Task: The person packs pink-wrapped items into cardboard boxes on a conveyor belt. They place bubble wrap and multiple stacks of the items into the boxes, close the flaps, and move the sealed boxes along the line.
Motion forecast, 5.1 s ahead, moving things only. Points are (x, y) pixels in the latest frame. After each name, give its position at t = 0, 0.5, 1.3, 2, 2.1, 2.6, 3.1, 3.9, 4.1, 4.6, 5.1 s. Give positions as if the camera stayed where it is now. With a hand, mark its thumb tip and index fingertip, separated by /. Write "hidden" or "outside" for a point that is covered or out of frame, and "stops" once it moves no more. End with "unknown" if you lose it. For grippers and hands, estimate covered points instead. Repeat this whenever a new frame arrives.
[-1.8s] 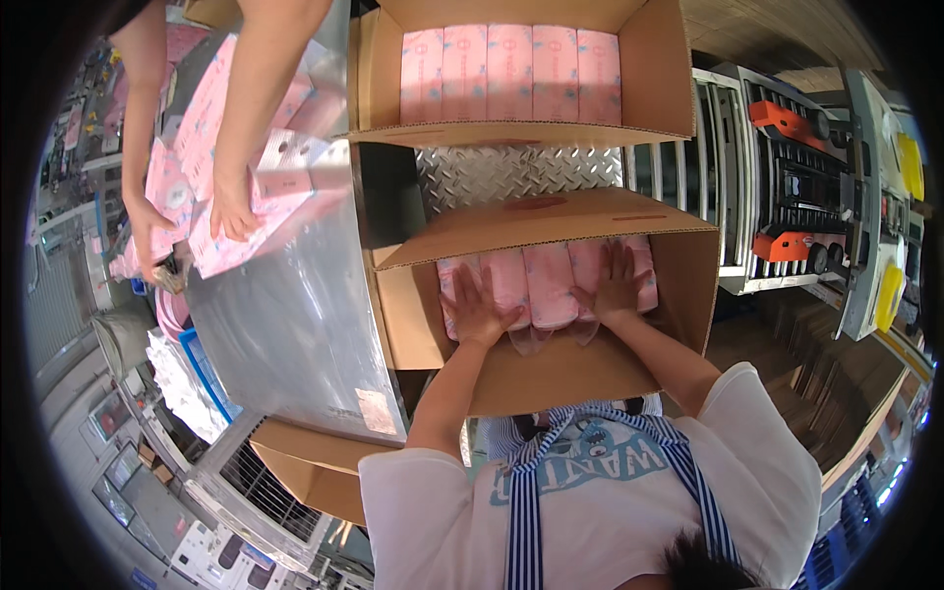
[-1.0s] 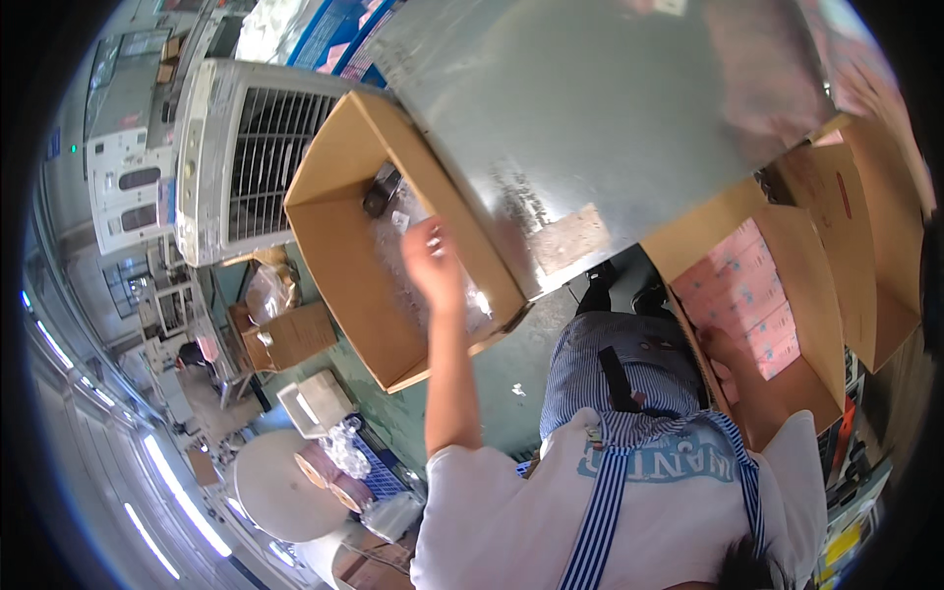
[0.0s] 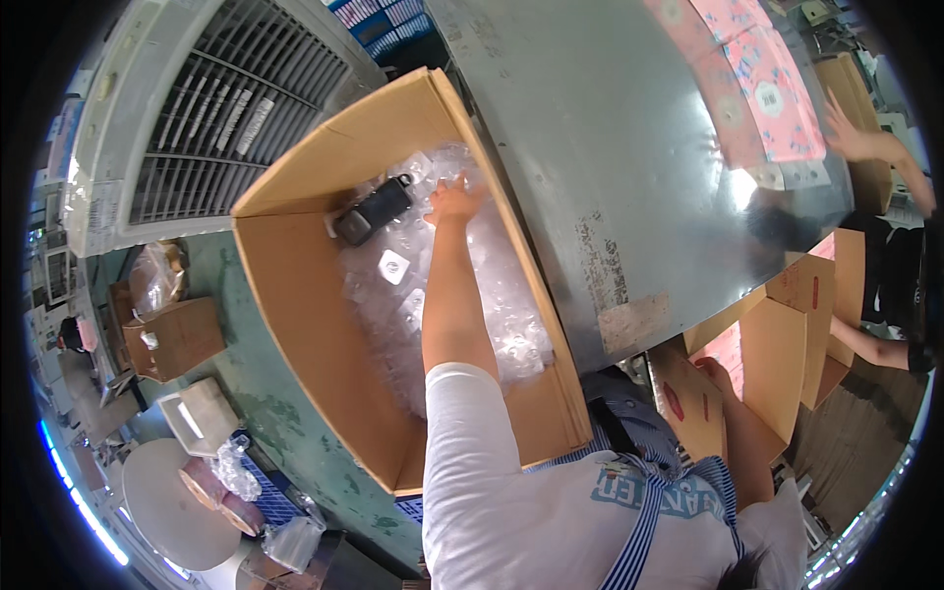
small clear plastic pieces: hidden hidden (491, 350) (758, 388) (757, 391) (685, 336) hidden hidden hidden hidden hidden
pair of pink tissue packs: hidden hidden hidden hidden hidden hidden hidden (820, 159) (815, 165) (821, 285) (729, 365)
left hand: (483, 189)/(463, 173) (522, 313)/(516, 280) (500, 363)/(484, 339) (764, 396)/(762, 378) (763, 399)/(760, 383) (695, 344)/(682, 304) (421, 349)/(407, 338) (787, 124)/(765, 90) (782, 175)/(760, 138) (762, 312)/(762, 251) (692, 356)/(715, 321)
right hand: (696, 372)/(694, 366) (694, 382)/(692, 376) (715, 375)/(714, 368) (761, 383)/(760, 370) (765, 384)/(764, 372) (692, 387)/(687, 389) (693, 374)/(695, 370) (813, 204)/(833, 199) (813, 171)/(808, 160) (795, 339)/(815, 304) (721, 382)/(718, 381)

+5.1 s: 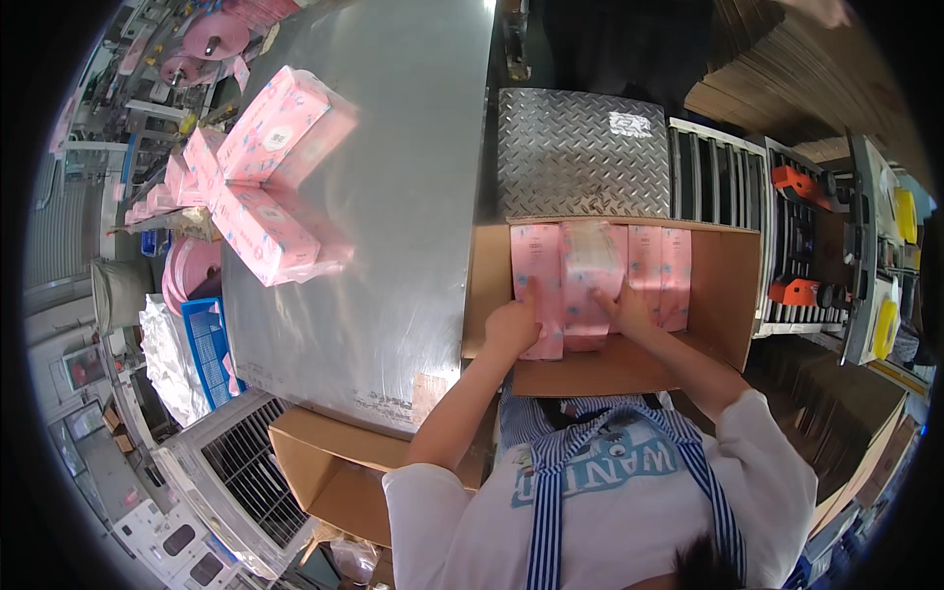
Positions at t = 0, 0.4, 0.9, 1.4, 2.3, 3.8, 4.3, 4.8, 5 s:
cardboard packing box: (619, 307) (619, 307) (619, 307) (619, 307) (619, 307) (609, 273) (696, 269) (706, 262) (709, 260)
pair of pink tissue packs: (569, 289) (547, 271) stops
three pink tissue packs: hidden hidden (320, 239) (327, 234) (347, 272) (735, 258) stops
left hand: (541, 320)/(526, 273) (430, 231)/(414, 217) (318, 247)/(279, 226) (244, 237)/(218, 231) (304, 331)/(318, 310) (530, 314)/(512, 295) (524, 270)/(502, 253) (630, 284)/(626, 246) (616, 274)/(579, 233)
right hand: (594, 296)/(613, 277) (579, 261)/(586, 253) (370, 182)/(351, 159) (335, 111)/(302, 76) (437, 201)/(431, 185) (700, 311)/(704, 290) (752, 282)/(758, 278) (711, 312)/(716, 290) (719, 251)/(725, 232)

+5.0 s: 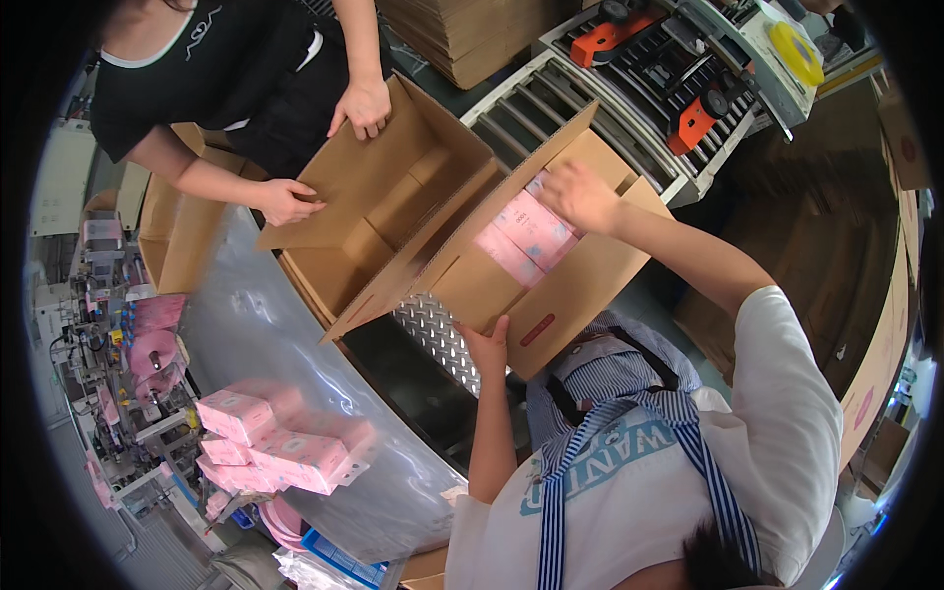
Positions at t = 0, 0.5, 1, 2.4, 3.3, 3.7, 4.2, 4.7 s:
cardboard packing box: (543, 251) (571, 229) (639, 82) (707, 62) hidden hidden hidden hidden
cardboard packing box: hidden hidden hidden (875, 370) (892, 382) (900, 382) (595, 359) (508, 318)
left hand: (508, 312)/(458, 308) (478, 326)/(482, 325) (531, 170)/(497, 173) (488, 375)/(486, 373) (760, 274)/(781, 240) (778, 309)/(790, 282) (456, 412)/(423, 437) (417, 344)/(398, 345)
right hand: (565, 213)/(555, 192) (603, 170)/(612, 155) (632, 44)/(631, 37) (714, 255)/(719, 238) (824, 454)/(838, 435) (884, 461)/(892, 459) (703, 269)/(684, 268) (585, 304)/(563, 294)

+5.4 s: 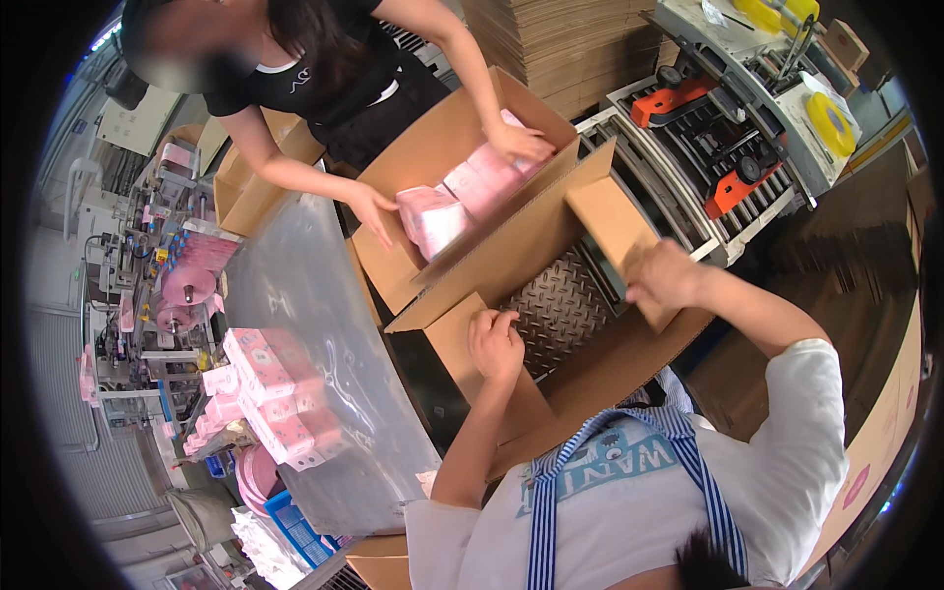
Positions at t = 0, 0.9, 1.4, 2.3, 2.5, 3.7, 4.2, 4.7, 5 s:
cardboard packing box: (546, 310) (534, 313) (584, 283) (582, 307) (537, 326) (398, 378) stops
row of five pink tissue packs: hidden hidden hidden hidden hidden (323, 399) (334, 395) (346, 450) (335, 452)
left hand: (500, 331)/(506, 319) (478, 370)/(441, 350) (455, 345)/(464, 333) (471, 370)/(464, 368) (458, 374)/(446, 366) (336, 424)/(307, 426) (326, 450)/(295, 445) (358, 508)/(360, 511) (359, 506)/(363, 503)
right hand: (636, 304)/(650, 284) (607, 235)/(608, 241) (691, 218)/(692, 234) (687, 220)/(684, 210) (647, 242)/(647, 231) (360, 384)/(327, 369) (338, 349)/(347, 333) (262, 381)/(253, 378) (302, 354)/(296, 353)

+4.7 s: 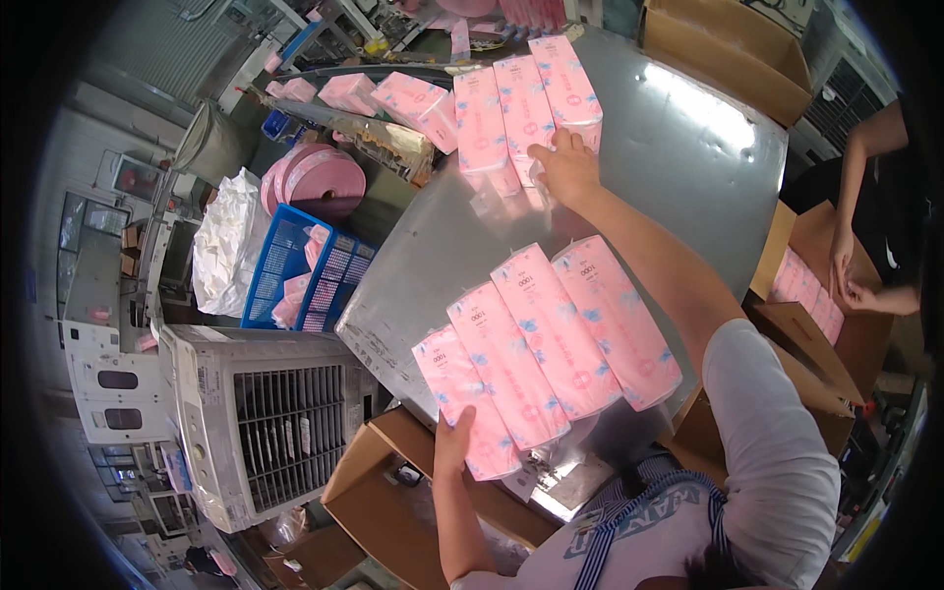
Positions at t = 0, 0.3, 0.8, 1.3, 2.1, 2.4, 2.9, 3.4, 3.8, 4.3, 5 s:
cardboard box of clear plastic pieces: (406, 501) (406, 501) (406, 501) (406, 501) (406, 501) (406, 501) (406, 501) (445, 539) (422, 503) stops
row of five pink tissue packs: (543, 347) (550, 348) (601, 350) (764, 445) (743, 426) (725, 441) (743, 424) stops
small clear plastic pieces: hidden hidden hidden hidden hidden hidden hidden hidden hidden (425, 509) (724, 469)
left hand: (472, 408)/(448, 394) (467, 400)/(455, 385) (444, 366)/(466, 359) (710, 376)/(704, 378) (713, 435)/(706, 400) (703, 468)/(699, 424) (695, 475)/(688, 455) (552, 557)/(539, 552) (465, 496)/(450, 500) (436, 510)/(426, 506) (725, 467)/(720, 444)
right hand: (552, 170)/(544, 152) (668, 241)/(662, 230) (706, 331)/(687, 316) (835, 442)/(825, 433) (770, 440)/(781, 428) (718, 477)/(745, 456) (718, 456)/(718, 450) (720, 422)/(720, 416) (739, 431)/(737, 427) (744, 449)/(742, 444) (757, 427)/(757, 413)

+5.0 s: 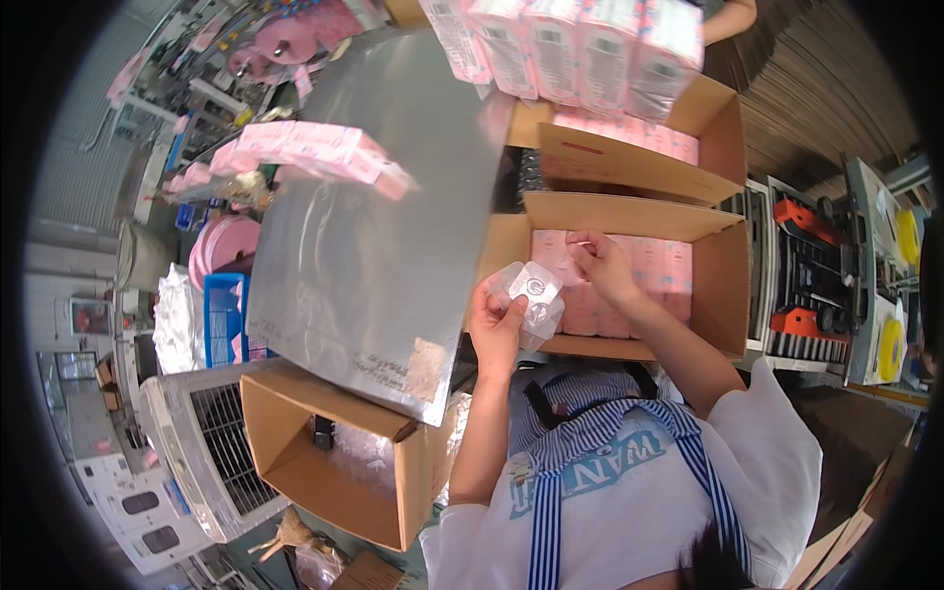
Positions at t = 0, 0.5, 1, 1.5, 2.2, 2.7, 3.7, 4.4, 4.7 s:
small clear plastic pieces: (528, 301) (450, 341) hidden hidden hidden hidden hidden hidden hidden
row of five pink tissue packs: hidden hidden hidden (398, 135) (328, 273) (340, 249) (381, 315) (372, 277) (365, 255)
left hand: (523, 297)/(503, 276) (438, 337)/(420, 320) (315, 417)/(309, 415) (399, 144)/(371, 132) (317, 290)/(287, 291) (313, 255)/(299, 263) (322, 373)/(332, 374) (298, 351)/(322, 337) (291, 358)/(303, 343)
right hand: (569, 254)/(566, 242) (611, 243)/(609, 233) (666, 297)/(672, 285) (502, 184)/(496, 165) (336, 196)/(309, 167) (347, 180)/(317, 161) (329, 156)/(317, 127) (411, 169)/(418, 177) (445, 159)/(445, 165)

